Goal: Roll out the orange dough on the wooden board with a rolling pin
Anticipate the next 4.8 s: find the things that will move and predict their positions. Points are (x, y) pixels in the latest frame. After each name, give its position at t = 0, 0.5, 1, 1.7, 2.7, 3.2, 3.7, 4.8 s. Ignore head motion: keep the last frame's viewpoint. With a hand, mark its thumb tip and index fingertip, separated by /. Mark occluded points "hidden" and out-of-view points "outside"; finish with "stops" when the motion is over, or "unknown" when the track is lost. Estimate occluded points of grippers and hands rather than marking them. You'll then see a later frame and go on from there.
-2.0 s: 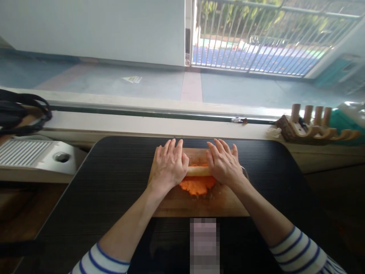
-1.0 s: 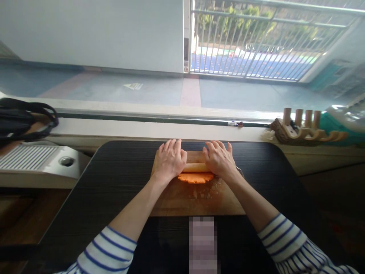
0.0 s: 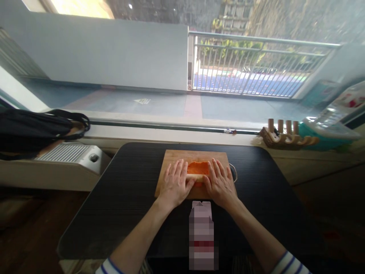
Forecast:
wooden rolling pin: (197, 178) (196, 178) (195, 174) (194, 173) (196, 169) (194, 167) (199, 172) (198, 165)
left hand: (194, 178)/(187, 163) (195, 184)/(186, 163) (197, 184)/(188, 158) (198, 184)/(187, 160) (189, 171)/(184, 162) (189, 171)/(185, 162) (194, 177)/(191, 167) (192, 162)/(188, 154)
right hand: (206, 177)/(208, 163) (205, 175)/(207, 163) (204, 164)/(204, 155) (203, 162)/(204, 153) (199, 147)/(200, 147) (196, 142)/(197, 142) (207, 153)/(205, 148) (207, 149)/(205, 146)

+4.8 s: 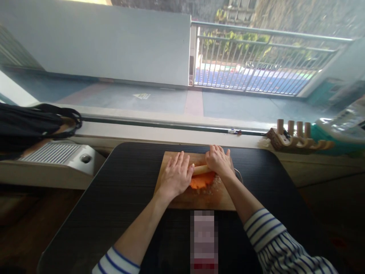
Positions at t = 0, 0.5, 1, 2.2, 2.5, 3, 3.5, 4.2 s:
wooden rolling pin: (200, 170) (200, 176) (202, 189) (202, 169) (203, 168) (198, 176) (194, 186) (194, 187)
left hand: (193, 167)/(189, 156) (194, 175)/(191, 164) (194, 196)/(194, 180) (199, 149)/(195, 142) (201, 147)/(199, 142) (194, 163)/(191, 154) (187, 184)/(183, 169) (184, 192)/(184, 183)
right hand: (210, 152)/(208, 148) (212, 161)/(210, 153) (216, 183)/(217, 171) (217, 160)/(217, 152) (217, 160)/(217, 152) (209, 173)/(212, 163) (204, 195)/(206, 178) (212, 192)/(206, 183)

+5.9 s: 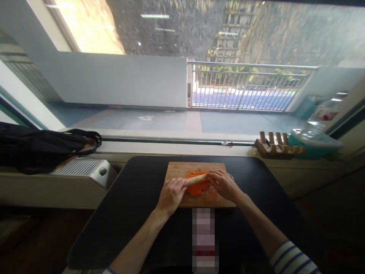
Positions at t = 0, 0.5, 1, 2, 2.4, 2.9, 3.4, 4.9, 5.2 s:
wooden rolling pin: (196, 180) (193, 182) (188, 179) (193, 185) (198, 189) (193, 181) (193, 185) (189, 182) (191, 187)
left hand: (185, 188)/(187, 181) (189, 190)/(186, 181) (179, 174)/(175, 170) (186, 190)/(184, 180) (189, 201)/(188, 187) (185, 181)/(180, 172) (188, 190)/(183, 179) (180, 175)/(175, 167) (182, 185)/(176, 176)
right hand: (210, 178)/(205, 176) (200, 168)/(197, 165) (194, 162)/(193, 159) (203, 175)/(203, 166) (210, 188)/(209, 175) (201, 170)/(201, 165) (204, 178)/(205, 170) (200, 169)/(198, 163) (202, 177)/(200, 169)

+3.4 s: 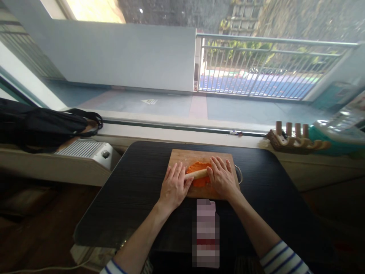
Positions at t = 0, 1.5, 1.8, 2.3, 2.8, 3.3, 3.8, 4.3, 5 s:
wooden rolling pin: (197, 175) (192, 171) (195, 176) (195, 183) (195, 186) (200, 178) (199, 172) (201, 173) (201, 176)
left hand: (192, 179)/(186, 168) (183, 164)/(178, 155) (185, 174)/(179, 164) (187, 187)/(181, 176) (183, 189)/(183, 181) (188, 183)/(189, 175) (193, 178)/(189, 170) (190, 169)/(184, 161) (193, 174)/(188, 165)
right hand: (209, 169)/(210, 160) (205, 159)/(203, 151) (206, 167)/(205, 158) (209, 179)/(210, 166) (211, 186)/(211, 172) (216, 175)/(215, 165) (212, 160)/(210, 152) (213, 164)/(211, 154) (214, 171)/(214, 159)

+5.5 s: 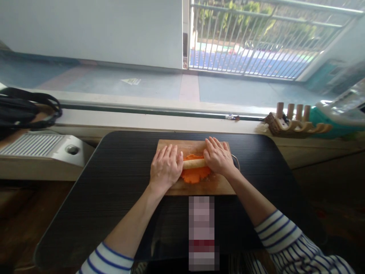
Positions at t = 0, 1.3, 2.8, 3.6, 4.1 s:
wooden rolling pin: (193, 164) (192, 159) (191, 176) (193, 166) (189, 168)
left hand: (181, 155)/(176, 146) (179, 142)/(176, 136) (183, 180)/(176, 163) (187, 173)/(181, 168) (194, 182)/(180, 167)
right hand: (206, 150)/(206, 140) (208, 144)/(207, 136) (206, 177)/(207, 161) (209, 154)/(205, 144) (200, 151)/(196, 142)

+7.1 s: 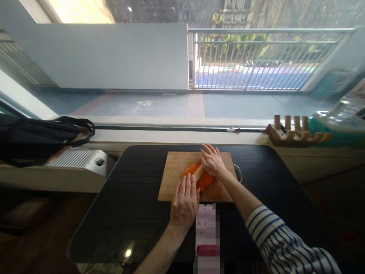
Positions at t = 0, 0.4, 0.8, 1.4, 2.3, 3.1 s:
wooden rolling pin: (198, 174) (201, 174) (200, 176) (199, 175) (207, 178) (212, 179)
left hand: (198, 190)/(196, 175) (201, 194)/(199, 178) (192, 178)/(188, 168) (191, 180)/(188, 169) (204, 192)/(202, 177) (200, 196)/(208, 182)
right hand: (203, 157)/(200, 150) (208, 160)/(205, 152) (208, 160)/(207, 151) (201, 150)/(202, 149) (213, 159)/(212, 150) (221, 164)/(221, 155)

